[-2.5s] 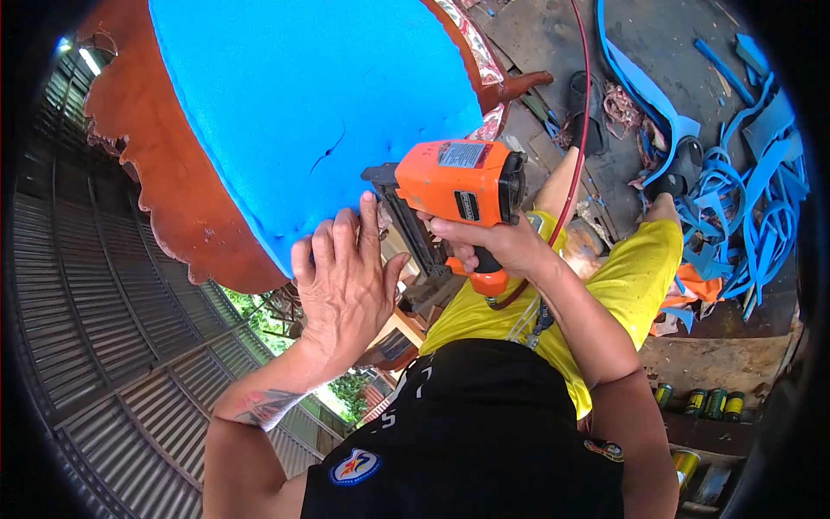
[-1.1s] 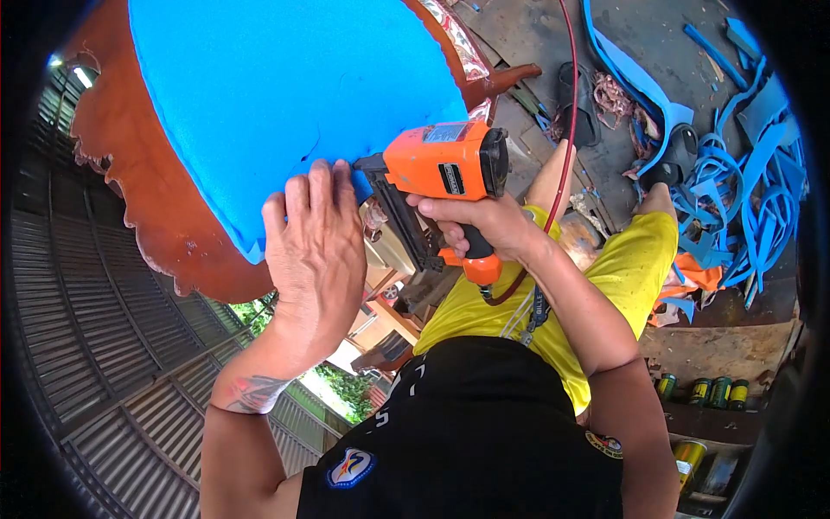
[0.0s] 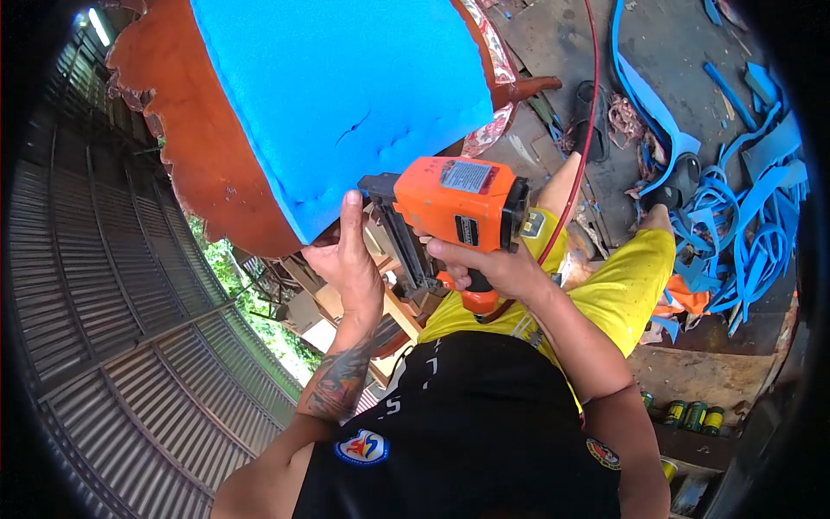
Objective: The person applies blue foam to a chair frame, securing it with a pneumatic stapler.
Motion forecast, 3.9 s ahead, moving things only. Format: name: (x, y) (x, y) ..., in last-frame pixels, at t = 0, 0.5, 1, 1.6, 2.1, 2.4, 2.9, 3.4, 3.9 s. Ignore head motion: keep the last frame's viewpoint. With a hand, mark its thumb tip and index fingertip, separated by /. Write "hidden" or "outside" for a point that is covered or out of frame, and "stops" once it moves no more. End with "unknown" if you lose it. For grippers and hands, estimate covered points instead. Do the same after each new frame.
orange pneumatic stapler: (454, 210) (448, 205) (447, 205) (459, 207) (458, 202) (452, 196) (495, 195) (780, 309) (743, 452)
left hand: (352, 194)/(326, 182) (354, 193)/(310, 186) (355, 191)/(316, 185) (357, 191)/(313, 182) (363, 182)/(319, 177) (364, 181)/(320, 175) (385, 190)/(363, 185) (444, 219)/(433, 166) (479, 206)/(461, 173)
right hand: (427, 248)/(429, 238) (422, 239)/(418, 234) (419, 240)/(412, 236) (430, 241)/(426, 233) (431, 237)/(433, 227) (426, 229)/(428, 219) (475, 226)/(478, 218) (776, 296)/(773, 276) (750, 446)/(757, 426)

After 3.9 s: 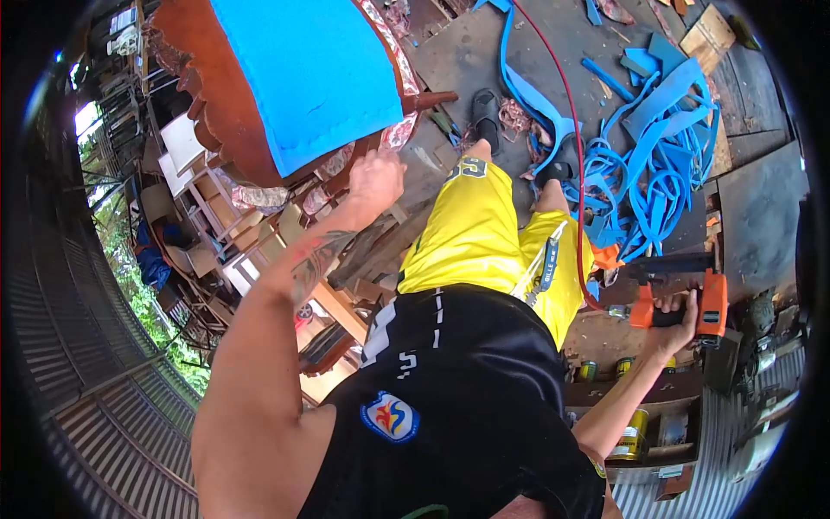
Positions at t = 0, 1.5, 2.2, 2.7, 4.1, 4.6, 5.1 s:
orange pneumatic stapler: (690, 298) (415, 127) (409, 123) (407, 120) (420, 119) (462, 123) (439, 130)
left hand: (398, 172)/(382, 152) (359, 129)/(350, 125) (361, 127)/(356, 124) (358, 129)/(348, 127) (378, 114)/(358, 114) (386, 118)/(353, 115) (389, 111)/(351, 115)
right hand: (693, 290)/(689, 275) (404, 139)/(397, 140) (398, 136)/(393, 138) (397, 134)/(399, 138) (410, 130)/(404, 131) (452, 133)/(444, 130) (432, 140)/(433, 142)

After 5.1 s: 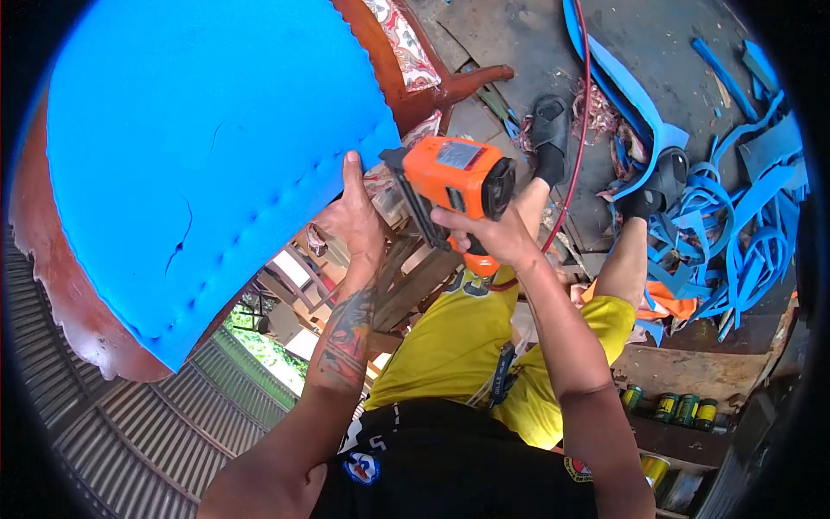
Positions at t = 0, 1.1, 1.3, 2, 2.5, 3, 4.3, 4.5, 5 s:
orange pneumatic stapler: (451, 184) (422, 164) (424, 164) (591, 179) (641, 180) (649, 179) (638, 174) (638, 170) (713, 233)
left hand: (355, 154)/(299, 164) (354, 160)/(321, 157) (353, 159)/(322, 156) (355, 143)/(303, 160) (346, 149)/(293, 179) (311, 173)/(287, 174) (335, 163)/(285, 184) (347, 152)/(290, 181) (363, 155)/(298, 185)
right hand: (434, 212)/(442, 205) (403, 196)/(403, 191) (404, 193)/(396, 188) (575, 184)/(566, 171) (620, 168)/(620, 164) (630, 171)/(635, 170) (619, 162)/(624, 160) (617, 156)/(622, 160) (702, 224)/(701, 223)

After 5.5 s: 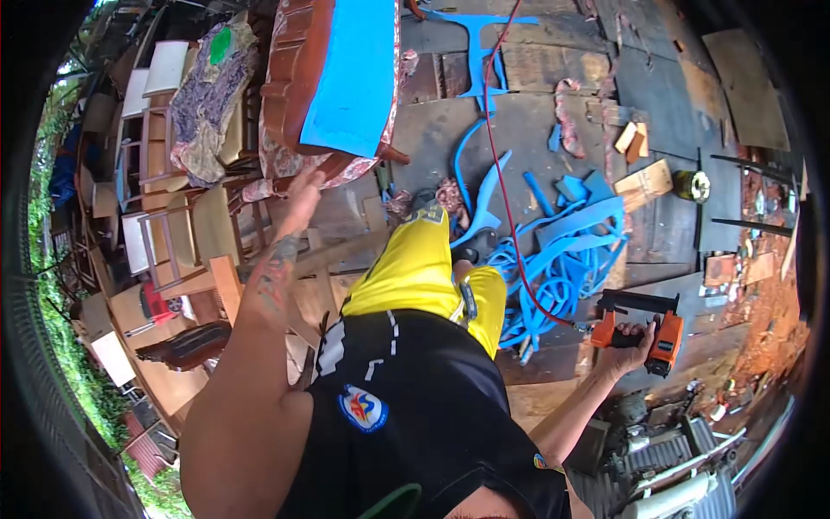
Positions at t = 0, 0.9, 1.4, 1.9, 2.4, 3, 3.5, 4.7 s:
orange pneumatic stapler: (651, 332) (769, 211) hidden hidden hidden hidden hidden hidden
left hand: (321, 171)/(316, 165) outside outside unknown
right hand: (653, 325)/(653, 312) (765, 205)/(756, 213) unknown

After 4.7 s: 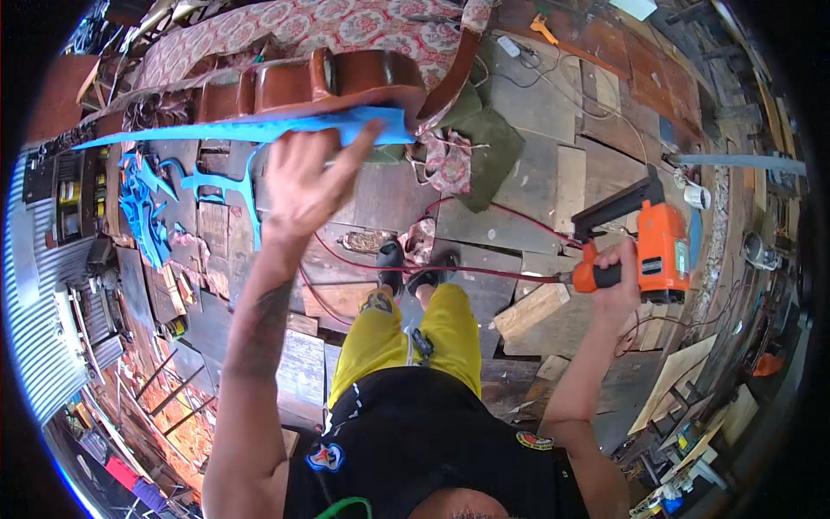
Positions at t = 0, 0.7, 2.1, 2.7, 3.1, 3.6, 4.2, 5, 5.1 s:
orange pneumatic stapler: (648, 247) (555, 188) (508, 178) (630, 220) (477, 187) (459, 178) (481, 178) (472, 178) (467, 180)
left hand: (345, 147)/(352, 114) (389, 136)/(362, 132) (382, 115)/(385, 111) (385, 120)/(389, 113) (389, 123)/(378, 124) (392, 123)/(388, 120) (397, 119)/(390, 119) (394, 111)/(384, 112) (394, 115)/(384, 114)
right hand: (627, 243)/(619, 252) (529, 191)/(527, 202) (479, 187)/(483, 177) (595, 200)/(610, 192) (493, 195)/(468, 187) (484, 186)/(449, 178) (497, 186)/(474, 173) (488, 183)/(464, 174) (484, 185)/(457, 177)

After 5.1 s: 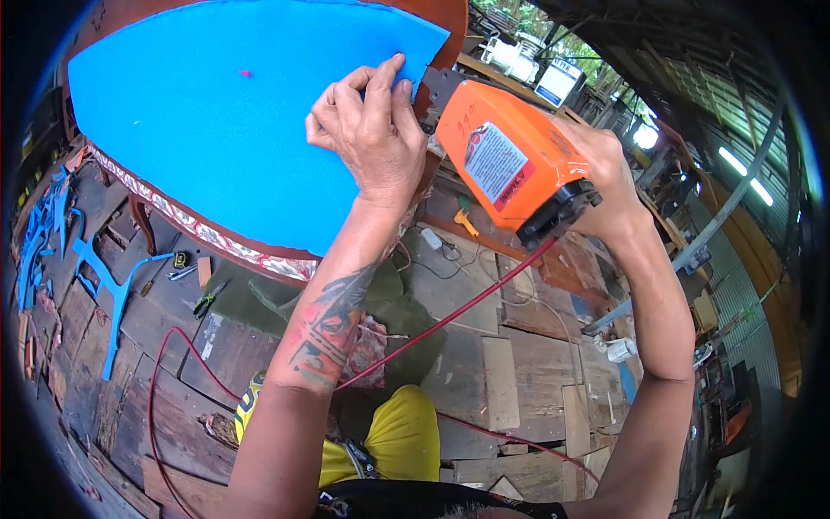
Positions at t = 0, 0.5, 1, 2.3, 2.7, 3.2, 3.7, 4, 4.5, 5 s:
orange pneumatic stapler: (508, 156) (482, 132) (477, 128) (528, 249) (477, 267) (441, 177) (609, 143) (686, 108) (553, 144) (485, 109)
left hand: (402, 87)/(404, 63) (401, 91)/(402, 68) (402, 91)/(402, 66) (386, 46)/(411, 11) (397, 42)/outside (403, 41)/outside (397, 48)/(387, 22) (397, 48)/(391, 31) (402, 74)/(410, 44) (398, 74)/(407, 40)
right hand: (519, 191)/(513, 115) (508, 160)/(487, 86) (499, 158)/(505, 107) (481, 267)/(478, 252) (437, 275)/(428, 236) (392, 166)/(388, 178) (544, 151)/(560, 135) (664, 129)/(681, 109) (560, 166)/(567, 91) (510, 134)/(489, 63)

